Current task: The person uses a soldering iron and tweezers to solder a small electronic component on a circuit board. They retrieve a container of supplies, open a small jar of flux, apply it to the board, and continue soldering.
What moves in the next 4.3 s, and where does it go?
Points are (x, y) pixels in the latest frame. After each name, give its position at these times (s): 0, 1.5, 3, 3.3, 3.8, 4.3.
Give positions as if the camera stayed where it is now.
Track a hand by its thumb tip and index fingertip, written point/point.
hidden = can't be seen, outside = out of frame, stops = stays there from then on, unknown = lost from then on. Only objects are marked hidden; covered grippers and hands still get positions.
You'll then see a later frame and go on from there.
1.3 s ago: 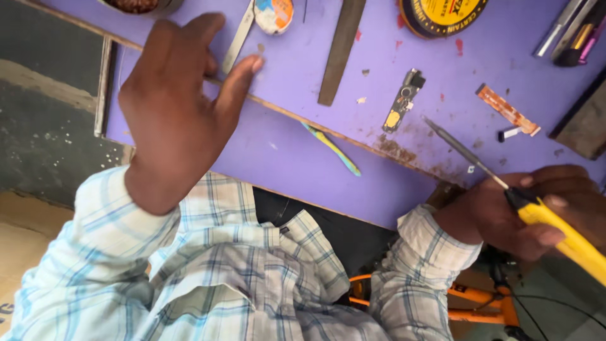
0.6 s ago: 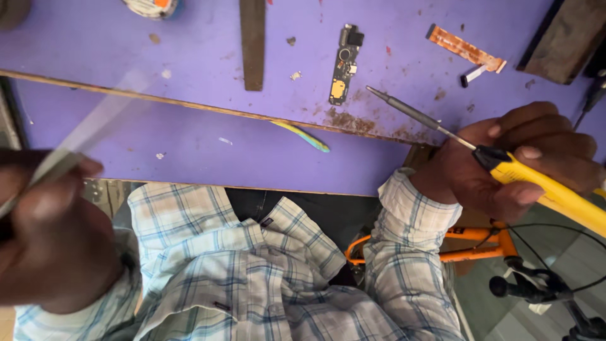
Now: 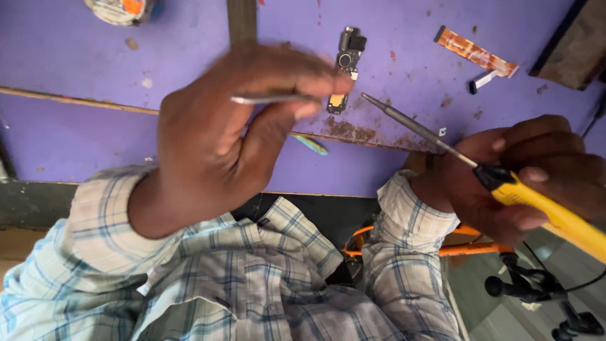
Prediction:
yellow soldering iron: (502, 184) (484, 179) (477, 181) (476, 178) (476, 181) (486, 183)
steel tweezers: (279, 99) (311, 56) stops
small black circuit board: (347, 68) (332, 77) stops
left hand: (307, 92)/(316, 82) (298, 73)/(306, 66) (288, 83)/(308, 63) (289, 84)/(309, 64) (287, 84)/(306, 67) (287, 85)/(308, 63)
right hand: (531, 214)/(523, 178) (509, 211)/(507, 176) (497, 213)/(504, 180) (497, 216)/(502, 180) (498, 220)/(501, 180) (514, 214)/(511, 180)

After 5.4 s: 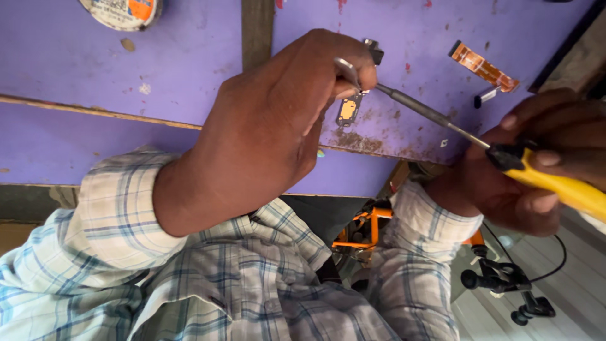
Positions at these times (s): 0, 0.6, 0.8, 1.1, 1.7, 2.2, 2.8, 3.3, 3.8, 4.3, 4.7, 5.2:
yellow soldering iron: (516, 162) (526, 152) (530, 155) (526, 155) (538, 165) (576, 152) (525, 157) (523, 155) (528, 164) (520, 164) (519, 164) (517, 170)
left hand: (307, 101)/(350, 78) (309, 101)/(350, 80) (309, 99)/(349, 80) (308, 102)/(348, 83) (329, 82)/(343, 84) (347, 87)/(349, 72) (345, 87)/(349, 76) (348, 85)/(345, 76) (346, 87)/(345, 75) (350, 93)/(345, 81) (349, 92)/(348, 78) (352, 86)/(344, 80)
right hand: (550, 204)/(531, 161) (571, 191)/(556, 144) (570, 195)/(557, 144) (567, 197)/(544, 147) (577, 203)/(548, 155) outside/(553, 175) (570, 203)/(534, 157) (561, 192)/(541, 148) (566, 202)/(543, 156) (553, 199)/(540, 154) (554, 203)/(538, 158) (553, 211)/(597, 142)

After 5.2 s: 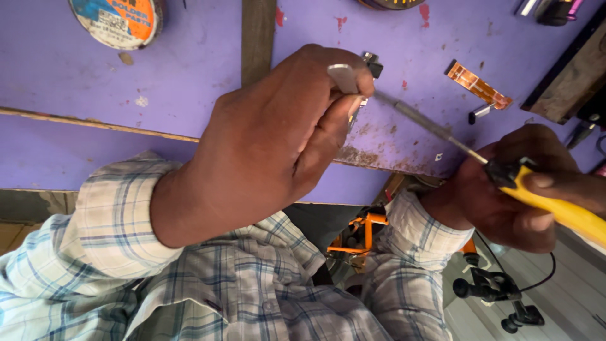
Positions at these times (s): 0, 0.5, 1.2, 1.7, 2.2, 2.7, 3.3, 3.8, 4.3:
yellow soldering iron: (511, 178) (511, 178) (518, 175) (511, 178) (524, 183) (557, 188) (561, 188) (565, 190) (546, 248)
steel tweezers: (345, 79) (344, 79) (344, 77) (350, 80) (351, 78) (336, 73) (309, 66) (312, 68) (393, 124)
small black circuit board: (363, 99) (361, 100) (361, 99) (363, 101) (363, 100) (362, 98) (361, 95) (355, 110) (355, 110)
left hand: (352, 97)/(344, 93) (345, 99)/(344, 91) (344, 101)/(346, 90) (345, 102)/(346, 97) (346, 103)/(346, 95) (343, 106)/(347, 91) (341, 109)/(330, 86) (332, 108)/(326, 87) (369, 121)/(394, 104)
right hand: (545, 220)/(589, 154) (546, 220)/(587, 156) (546, 215)/(586, 156) (543, 217)/(597, 153) (555, 220)/(605, 156) (594, 231)/(558, 189) (601, 230)/(556, 193) (600, 222)/(580, 179) (550, 271)/(533, 226)

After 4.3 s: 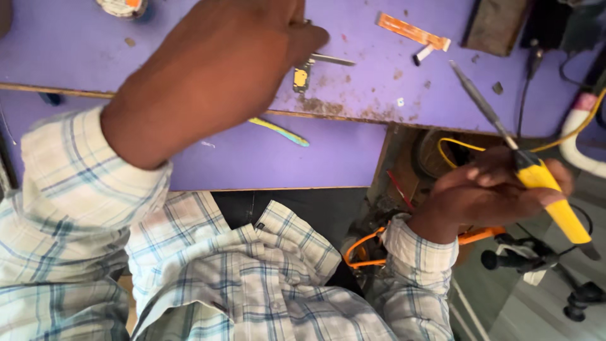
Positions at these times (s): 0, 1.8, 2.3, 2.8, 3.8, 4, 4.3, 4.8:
yellow soldering iron: (530, 169) outside stops
steel tweezers: (317, 58) hidden outside outside outside outside outside outside
round flux tin: hidden hidden outside outside (358, 38) (374, 22) (361, 36) (367, 2)
yellow and black tin lid: hidden hidden outside outside (325, 5) outside outside outside
right hand: (555, 203)/(529, 164) (459, 97)/(491, 101) (301, 15)/outside (291, 34)/outside (307, 68)/outside (318, 52)/outside (311, 74)/outside (309, 44)/outside

